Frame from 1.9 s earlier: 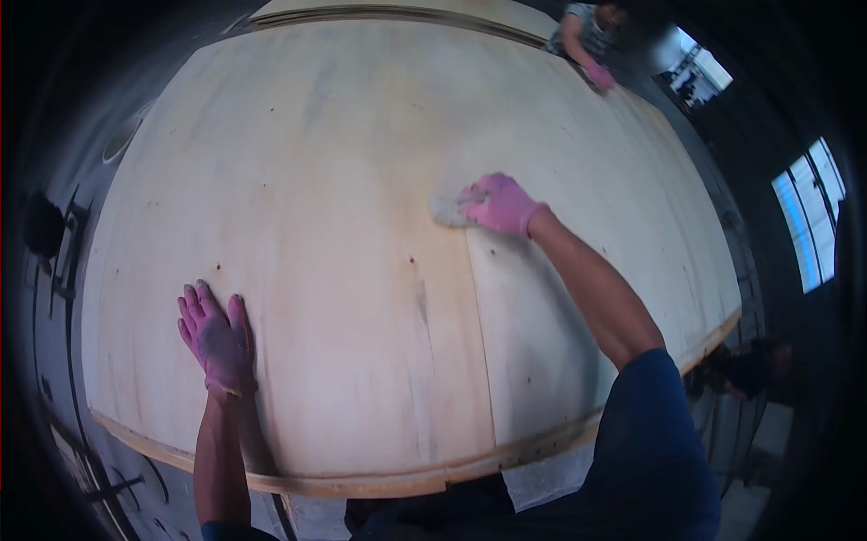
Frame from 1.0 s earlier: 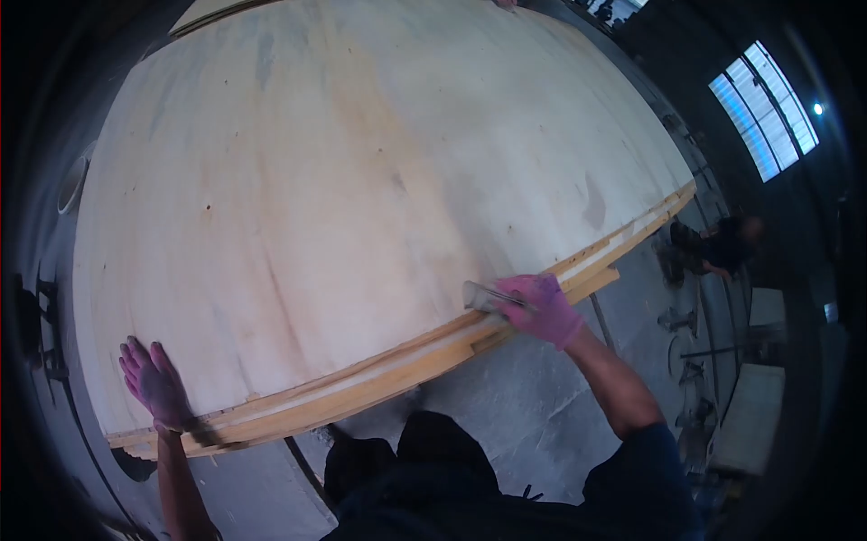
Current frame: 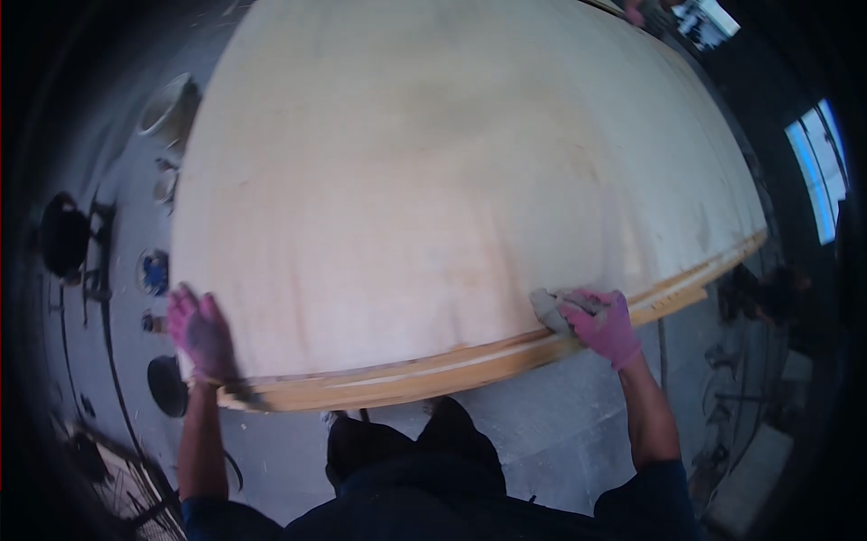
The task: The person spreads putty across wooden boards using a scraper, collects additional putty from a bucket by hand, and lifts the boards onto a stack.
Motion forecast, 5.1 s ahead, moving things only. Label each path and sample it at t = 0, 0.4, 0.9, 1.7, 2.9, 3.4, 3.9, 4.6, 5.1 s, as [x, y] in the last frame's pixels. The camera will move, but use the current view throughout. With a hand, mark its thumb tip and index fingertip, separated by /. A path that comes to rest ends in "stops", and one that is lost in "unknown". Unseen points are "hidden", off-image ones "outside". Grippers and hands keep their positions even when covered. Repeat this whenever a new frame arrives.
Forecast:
putty scraper: [555, 308] [315, 277] [251, 95] [219, 252] [198, 129] [285, 45] [239, 15] outside outside
left hand: [204, 298]/[179, 286] [193, 322]/[162, 298] [185, 308]/[169, 287] [165, 369]/[151, 340] [155, 155]/[159, 137] [175, 124]/[179, 121] [234, 12]/[237, 6] [203, 48]/[201, 52] outside
right hand: [562, 317]/[566, 300] [322, 259]/[325, 253] [245, 82]/[256, 75] [217, 256]/[223, 238] [196, 122]/[206, 120] [280, 42]/[292, 47] [234, 17]/[238, 15] outside outside

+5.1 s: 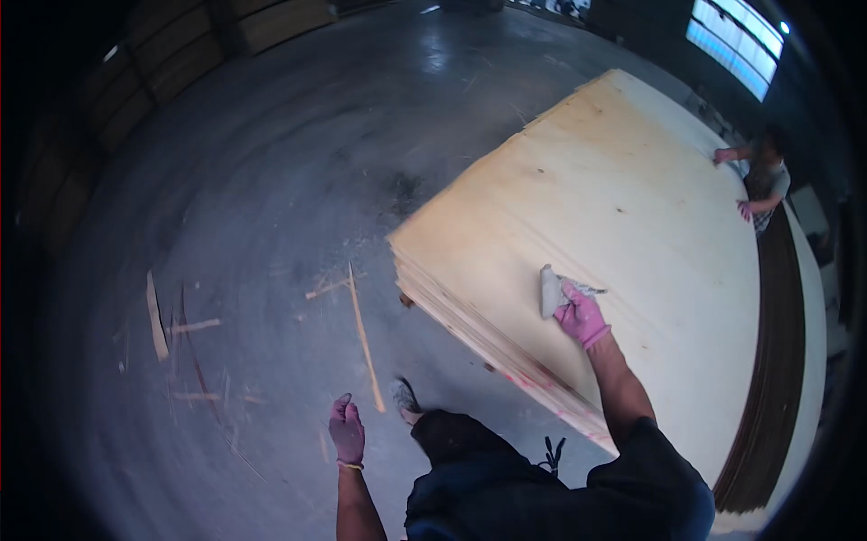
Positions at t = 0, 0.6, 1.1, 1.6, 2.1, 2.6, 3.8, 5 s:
putty scraper: [554, 289] [522, 214] [542, 193] [558, 163] [550, 131] [636, 167] [569, 124] [655, 113]
left hand: [352, 411]/[354, 407] [278, 274]/[276, 277] [425, 135]/[427, 137] [549, 96]/[556, 100] [594, 112]/[603, 109] [628, 122]/[635, 118] [606, 97]/[612, 94] [636, 92]/[639, 89]
right hand: [566, 283]/[558, 278] [531, 213]/[533, 212] [550, 195]/[552, 197] [558, 161]/[560, 167] [546, 131]/[555, 133] [638, 164]/[640, 171] [565, 122]/[572, 125] [660, 110]/[661, 115]

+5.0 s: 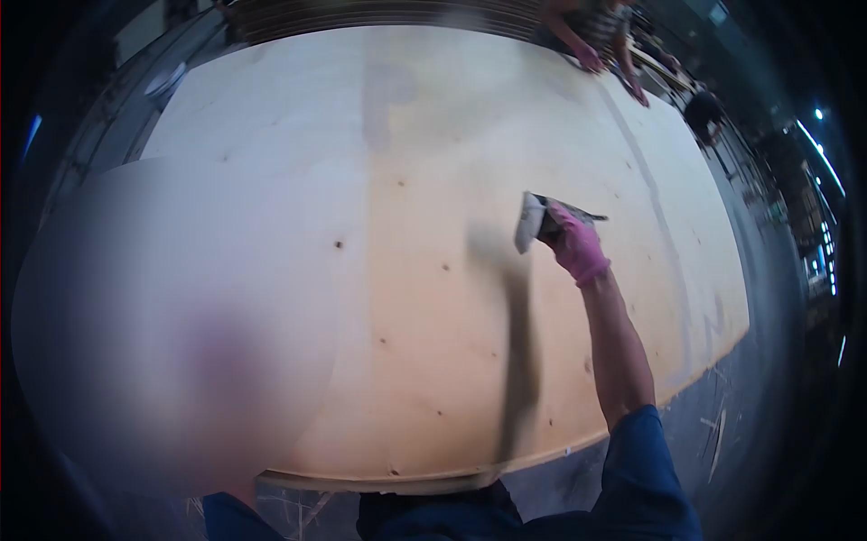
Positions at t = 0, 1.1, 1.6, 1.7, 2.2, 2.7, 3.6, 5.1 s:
putty scraper: [534, 220] [379, 379] [324, 476] [284, 467] [192, 406] [294, 407] [136, 357] [106, 266]
left hand: [227, 322]/[198, 313] [151, 380]/[134, 367] [147, 391]/[131, 380] [147, 392]/[130, 381] [124, 368]/[112, 352] [114, 366]/[115, 357] [103, 392]/[106, 384] [152, 142]/[160, 130]
right hand: [552, 202]/[540, 198] [387, 385]/[387, 370] [332, 485]/[325, 473] [288, 472]/[284, 460] [191, 407]/[197, 396] [298, 412]/[304, 408] [132, 352]/[140, 348] [104, 269]/[107, 273]

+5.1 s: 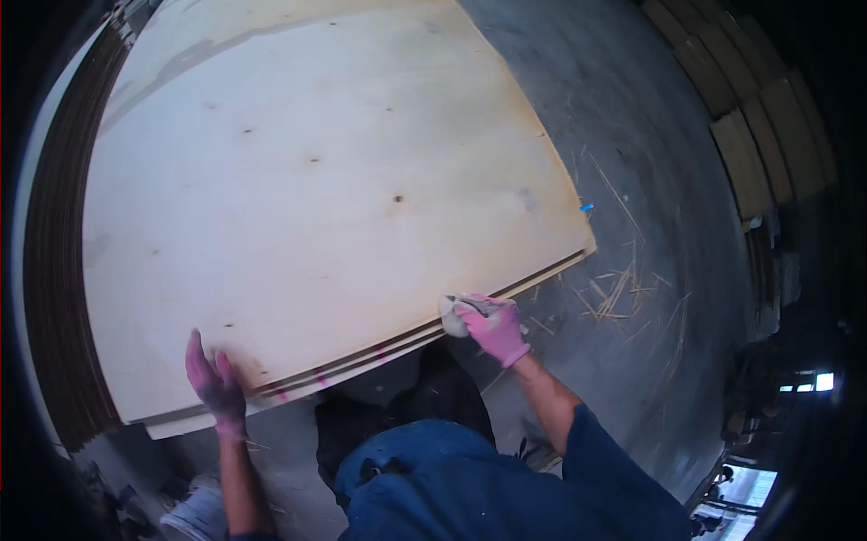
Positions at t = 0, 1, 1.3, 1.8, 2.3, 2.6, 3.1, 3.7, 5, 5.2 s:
putty scraper: [458, 312] [217, 333] [145, 384] [91, 259] [79, 344] [110, 470] outside hidden hidden hidden
large plywood sheet: [318, 149] [318, 149] [318, 149] [318, 149] [318, 149] [318, 149] [318, 149] [67, 237] [61, 266] [58, 269]
left hand: [219, 356]/[196, 333] [166, 325]/[140, 304] [125, 444]/[116, 424] [109, 449]/[108, 442] [83, 386]/[85, 379] [88, 366]/[94, 361] [117, 417]/[124, 416] [142, 440]/[159, 440] [83, 404]/[94, 413] [80, 407]/[90, 416]
right hand: [464, 308]/[464, 299] [217, 323]/[220, 316] [144, 377]/[141, 368] [88, 253]/[92, 248] [75, 343]/[82, 336] [111, 477]/[115, 471] outside [227, 455]/[235, 444] [93, 317]/[95, 291] [95, 320]/[97, 293]

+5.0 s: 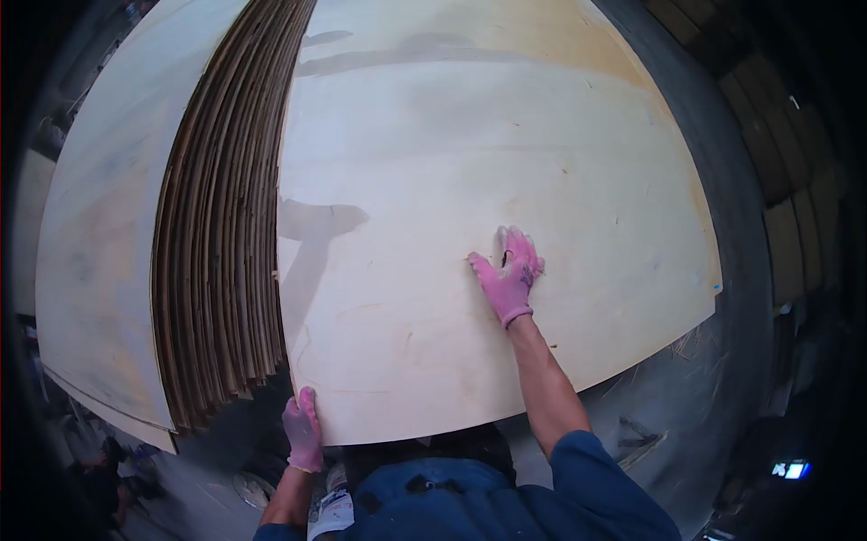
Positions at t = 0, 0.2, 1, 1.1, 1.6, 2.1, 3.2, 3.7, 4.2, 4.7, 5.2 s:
large plywood sheet: [481, 169] [474, 168] [521, 169] [547, 167] [502, 25] hidden [69, 263] [63, 273] [125, 225] stops
left hand: [305, 389]/[314, 401] [302, 396]/[308, 409] [315, 380]/[323, 387] [330, 372]/[344, 376] [343, 360]/[354, 360] [198, 434]/[220, 430] [79, 396]/[84, 415] [76, 395]/[79, 409] [86, 442]/[86, 435] [105, 465]/[104, 462] [253, 510]/[261, 502]
right hand: [473, 261]/[504, 231] [474, 266]/[502, 234] [650, 361]/[662, 360] [649, 369]/[660, 367] [750, 240]/[794, 161] unknown

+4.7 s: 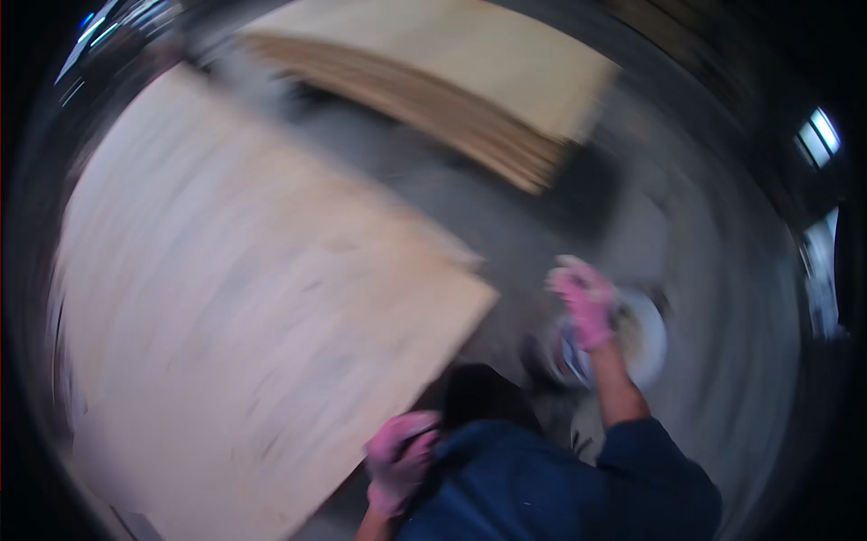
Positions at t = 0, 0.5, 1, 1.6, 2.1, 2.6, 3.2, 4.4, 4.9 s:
putty scraper: hidden [607, 335] [600, 347] [583, 344] [592, 321] [620, 307] outside [157, 510] [157, 515]
white putty bucket: [620, 338] [620, 338] [626, 317] [618, 325] stops
left hand: [432, 434]/[430, 421] [548, 321]/[543, 314] [598, 327]/[585, 321] [595, 329]/[588, 326] [598, 327]/[590, 321] [628, 261]/[631, 262] outside outside [128, 494]/[116, 483]
right hand: [564, 277]/[565, 263] [606, 332]/[606, 336] [606, 345]/[602, 352] [578, 341]/[582, 342] [601, 320]/[595, 316] [625, 313]/[616, 300] outside [155, 509]/[147, 499] [156, 517]/[153, 506]

